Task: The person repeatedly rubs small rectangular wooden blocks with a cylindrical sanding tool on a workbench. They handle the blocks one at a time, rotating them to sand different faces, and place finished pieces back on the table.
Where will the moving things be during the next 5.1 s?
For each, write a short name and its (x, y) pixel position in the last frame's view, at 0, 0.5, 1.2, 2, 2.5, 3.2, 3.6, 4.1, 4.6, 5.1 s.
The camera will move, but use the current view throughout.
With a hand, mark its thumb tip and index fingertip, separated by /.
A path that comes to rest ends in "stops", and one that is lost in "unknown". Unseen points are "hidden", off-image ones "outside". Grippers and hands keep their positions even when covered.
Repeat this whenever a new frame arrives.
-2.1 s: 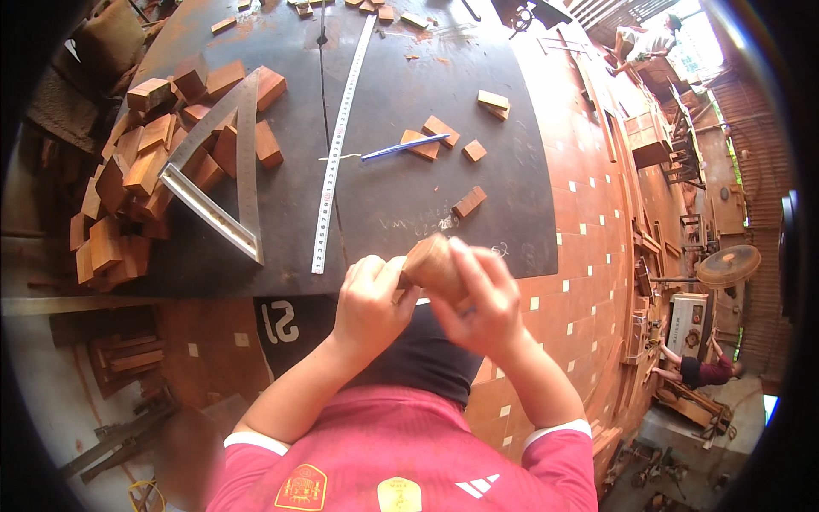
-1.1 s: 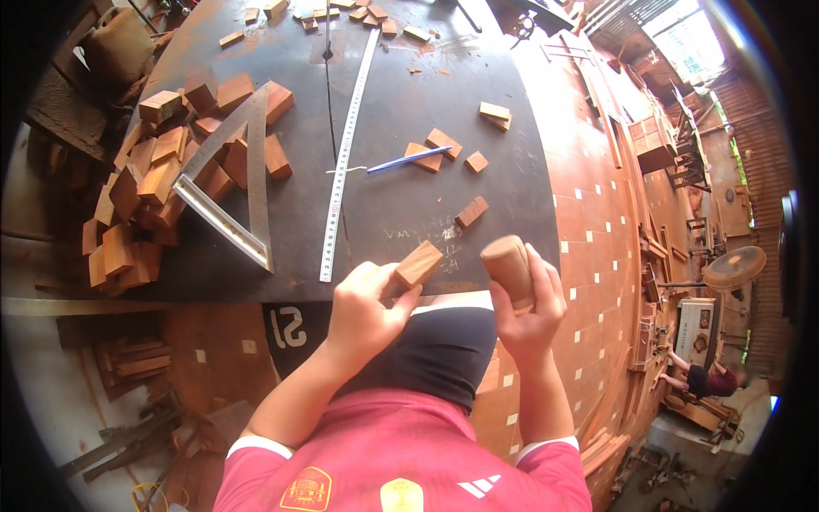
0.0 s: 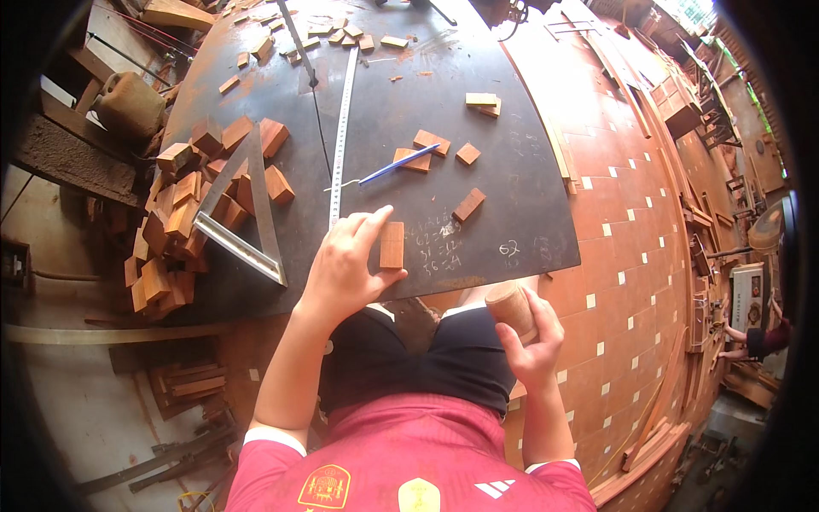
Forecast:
cylindrical sanding tool: (511, 311) (509, 311) (505, 325) (497, 315) (502, 314) (499, 313) (516, 317) (457, 299) (461, 292) (458, 273)
angled wooden block: (392, 246) (381, 257) (415, 120) (428, 105) stops
wooden block with a ragged edge: (155, 233) (155, 233) (155, 233) (155, 233) (155, 233) (257, 250) (406, 240) (404, 299) (406, 286) (414, 264)
left hand: (400, 268)/(388, 213) (393, 275)/(382, 231) (425, 139)/(394, 95) (325, 375)/(324, 376) (198, 297)/(186, 270) (268, 287)/(237, 224) (420, 267)/(386, 221) (397, 315)/(391, 274) (421, 308)/(387, 252) (418, 293)/(395, 239)
right hand: (497, 325)/(521, 289) (494, 326)/(516, 289) (489, 339)/(512, 304) (488, 326)/(505, 303) (493, 322)/(509, 302) (489, 322)/(508, 301) (495, 331)/(526, 300) (444, 318)/(465, 271) (448, 310)/(473, 265) (452, 297)/(468, 242)

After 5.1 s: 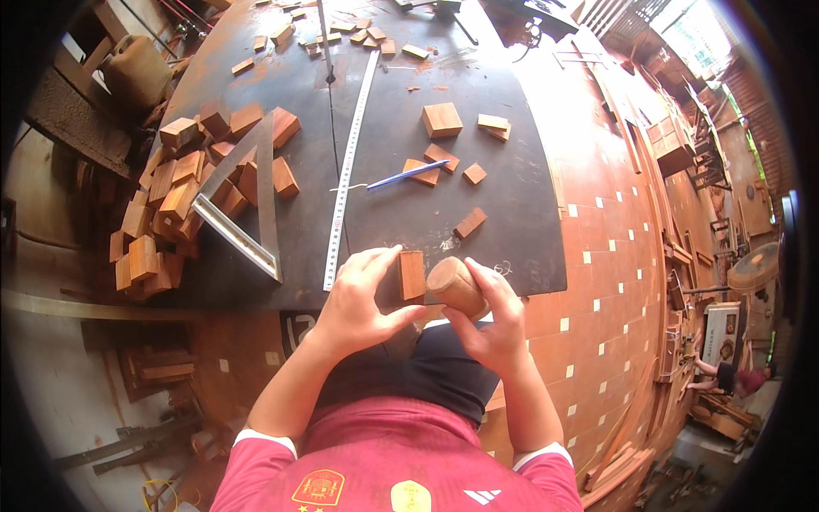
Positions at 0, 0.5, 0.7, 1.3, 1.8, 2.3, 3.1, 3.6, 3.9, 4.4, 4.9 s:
cylindrical sanding tool: (456, 287) (459, 269) (462, 265) (457, 287) (445, 276) (445, 263) (503, 271) (458, 263) (432, 267) (424, 272) (420, 276)
wooden block with a ragged edge: (411, 274) (410, 271) (415, 276) (420, 280) (420, 280) (419, 277) (425, 260) (400, 259) (402, 260) (410, 257) (410, 258)
left hand: (413, 302)/(396, 247) (411, 290)/(404, 254) (412, 293)/(408, 261) (413, 295)/(412, 267) (415, 294)/(414, 264) (415, 290)/(414, 261) (425, 283)/(404, 261) (415, 288)/(399, 233) (413, 281)/(400, 253) stops
right hand: (446, 309)/(469, 259) (453, 291)/(471, 239) (452, 289)/(469, 234) (442, 297)/(469, 251) (439, 291)/(455, 245) (436, 282)/(458, 234) (480, 282)/(517, 246) (441, 285)/(471, 233) (421, 294)/(436, 241) (422, 290)/(430, 241) (419, 303)/(424, 255)

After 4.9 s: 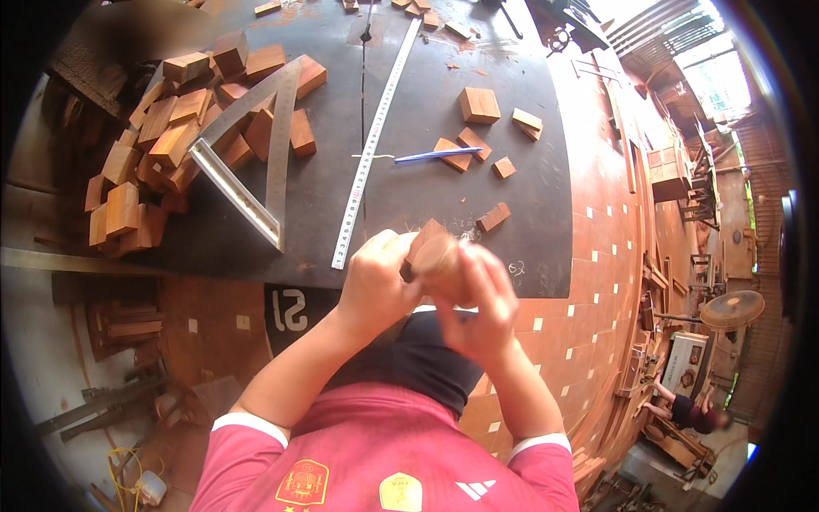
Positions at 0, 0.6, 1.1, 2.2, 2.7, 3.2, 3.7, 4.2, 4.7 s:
cylindrical sanding tool: (442, 266) (456, 255) (430, 286) (506, 250) (460, 253) (452, 237) (451, 249) (448, 254) (458, 228)
wooden block with a ragged edge: (426, 243) (423, 246) (431, 241) (431, 226) (412, 238) (413, 241) (415, 240) (416, 240) (414, 229)
left hand: (428, 268)/(421, 241) (431, 270)/(424, 241) (432, 270)/(424, 241) (431, 248)/(418, 219) (416, 270)/(407, 206) (413, 266)/(416, 210) (421, 269)/(419, 210) (420, 267)/(416, 209) (410, 254)/(416, 197)
right hand: (433, 293)/(454, 246) (440, 279)/(464, 236) (430, 295)/(452, 250) (482, 261)/(521, 227) (445, 273)/(479, 221) (439, 265)/(463, 214) (442, 271)/(463, 223) (437, 273)/(465, 222) (438, 253)/(467, 204)

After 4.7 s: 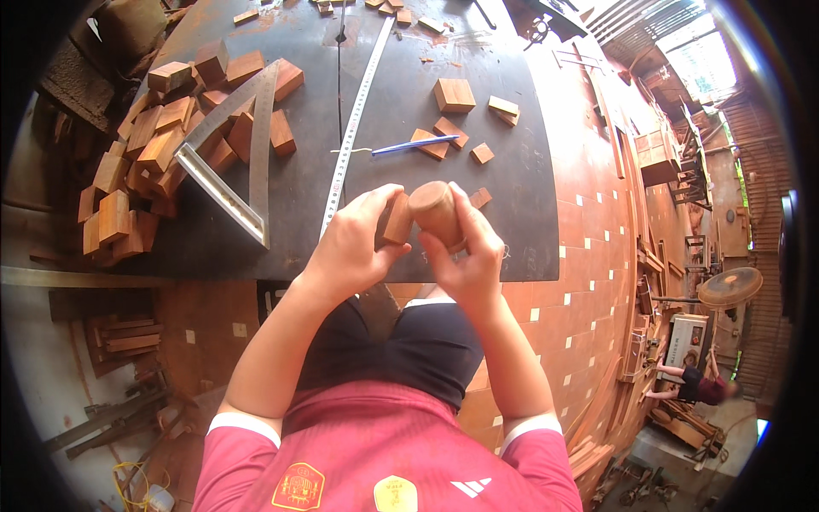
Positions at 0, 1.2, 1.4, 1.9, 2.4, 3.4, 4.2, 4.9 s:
cylindrical sanding tool: (438, 214) (421, 230) (443, 205) (419, 253) (444, 203) (453, 234) (442, 225) (425, 262)
right hand: (420, 241)/(445, 190) (419, 259)/(434, 205) (428, 240)/(445, 187) (422, 261)/(432, 212) (431, 232)/(450, 182) (454, 235)/(461, 204) (416, 240)/(464, 198) (401, 276)/(448, 224)

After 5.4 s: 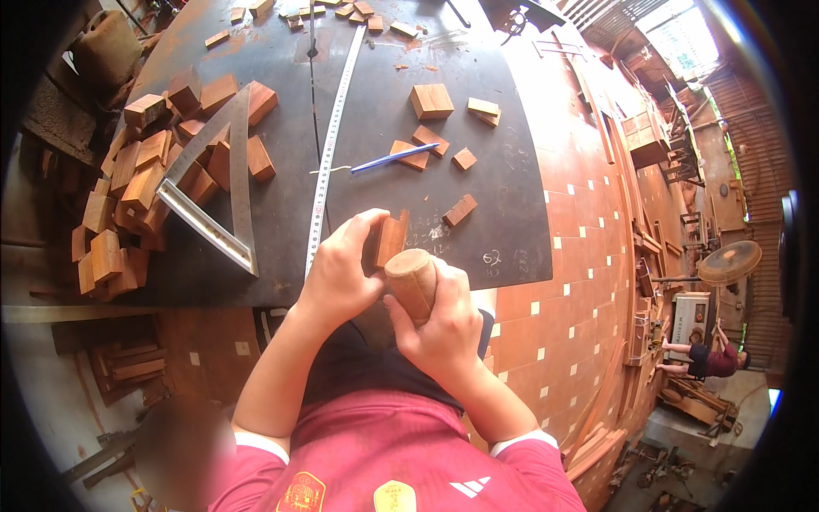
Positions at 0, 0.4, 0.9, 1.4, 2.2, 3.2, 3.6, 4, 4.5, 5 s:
cylindrical sanding tool: (413, 284) (418, 280) (422, 248) (415, 242) (403, 261) (409, 269) (464, 237) (487, 286) stops
wooden block with a ragged edge: (392, 238) (393, 241) (386, 244) (383, 242) (388, 228) (390, 236) (388, 241) (363, 234) (362, 251) (374, 237)
left hand: (383, 263)/(382, 214) (387, 266)/(382, 214) (386, 265)/(382, 213) (385, 264)/(383, 213) (384, 262)/(382, 214) (385, 268)/(384, 218) (397, 268)/(382, 212) (365, 255)/(373, 193) (366, 270)/(366, 207) (381, 265)/(368, 199)
right hand: (390, 296)/(432, 253) (393, 292)/(435, 250) (395, 261)/(437, 227) (392, 260)/(437, 230) (387, 267)/(425, 247) (389, 288)/(430, 254) (450, 246)/(455, 235) (475, 298)/(477, 277) stops

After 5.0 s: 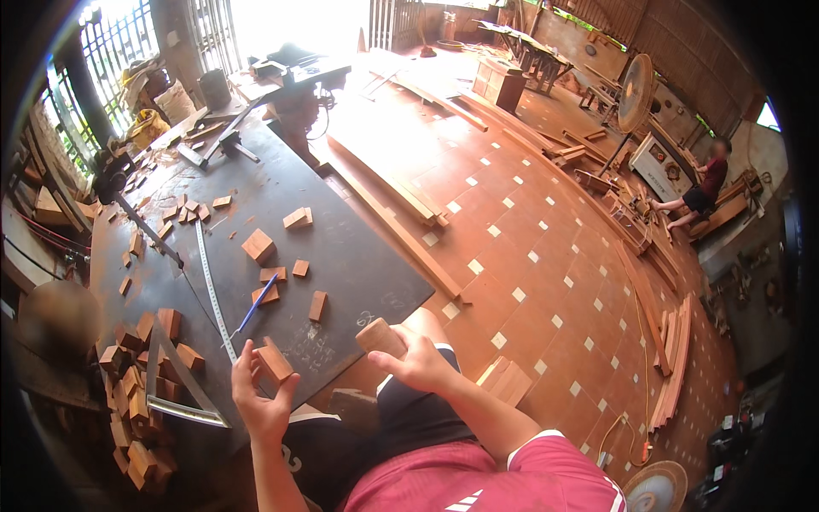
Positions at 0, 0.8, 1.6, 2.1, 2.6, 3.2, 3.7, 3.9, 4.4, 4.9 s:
cylindrical sanding tool: (381, 340) (321, 353) (304, 340) (317, 354) (307, 364) (292, 359) (315, 327) (348, 334) (381, 357) (316, 355)
wooden block with a ragged edge: (274, 364) (294, 364) (300, 364) (299, 360) (282, 363) (279, 374) (299, 358) (301, 357) (286, 376) (294, 371)
left hand: (293, 378)/(252, 343) (314, 378)/(280, 352) (320, 376)/(286, 348) (316, 377)/(286, 347) (300, 382)/(276, 350) (304, 375)/(278, 346) (316, 371)/(286, 345) (321, 371)/(283, 342) (298, 382)/(265, 370) (312, 384)/(284, 370)
right hand: (369, 356)/(376, 335) (325, 375)/(310, 328) (314, 362)/(293, 319) (323, 374)/(303, 330) (310, 381)/(296, 341) (302, 379)/(285, 336) (312, 342)/(311, 301) (340, 348)/(342, 308) (374, 375)/(371, 332) (317, 375)/(313, 323)

